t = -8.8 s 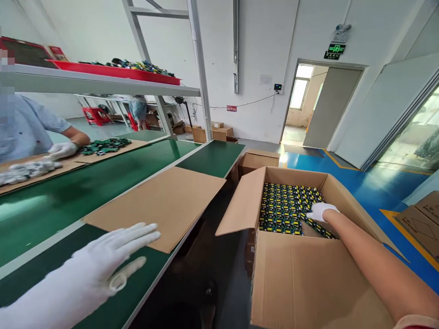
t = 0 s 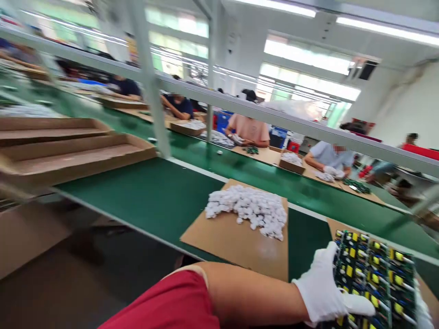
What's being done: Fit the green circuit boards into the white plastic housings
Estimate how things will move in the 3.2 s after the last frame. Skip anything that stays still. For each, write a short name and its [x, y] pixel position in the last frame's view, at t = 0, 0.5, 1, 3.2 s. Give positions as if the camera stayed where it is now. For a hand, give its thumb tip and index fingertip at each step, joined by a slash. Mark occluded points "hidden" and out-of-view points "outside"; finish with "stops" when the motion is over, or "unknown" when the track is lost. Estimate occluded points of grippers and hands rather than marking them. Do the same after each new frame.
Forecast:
stack of green circuit board strips: hidden [175, 183] [131, 171] hidden

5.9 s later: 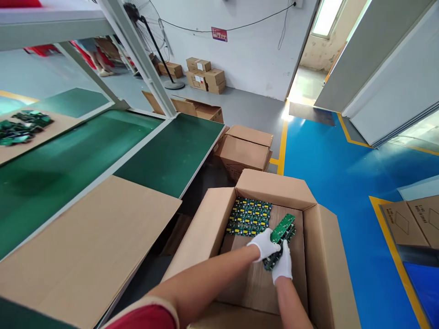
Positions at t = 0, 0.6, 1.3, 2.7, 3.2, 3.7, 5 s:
stack of green circuit board strips: [280, 239] [253, 219] [256, 218] [256, 238] [223, 301] hidden hidden
left hand: [278, 248]/[275, 236] [256, 209]/[251, 201] [259, 213]/[250, 203] [262, 228]/[259, 222] [244, 285]/[252, 249] unknown

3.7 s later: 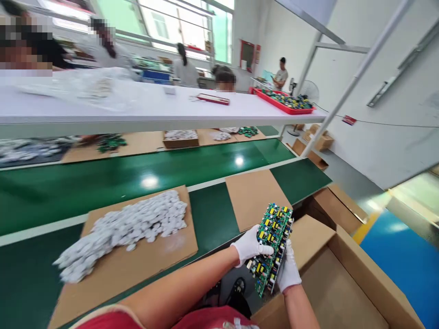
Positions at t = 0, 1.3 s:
stack of green circuit board strips: [271, 247] outside
left hand: [276, 255]/[277, 237] outside
right hand: [284, 239]/[267, 235] outside

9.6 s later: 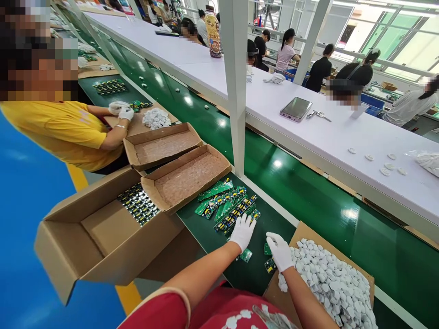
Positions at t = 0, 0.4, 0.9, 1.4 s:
green circuit board strip: [247, 223] [263, 228] [263, 237] [260, 240]
left hand: [251, 233]/[257, 222] [255, 237]/[267, 225] [254, 232]/[250, 227] [257, 237]/[252, 233]
right hand: [269, 237]/[266, 233] [277, 234]/[276, 229] [280, 226]/[277, 233] [269, 227]/[268, 228]

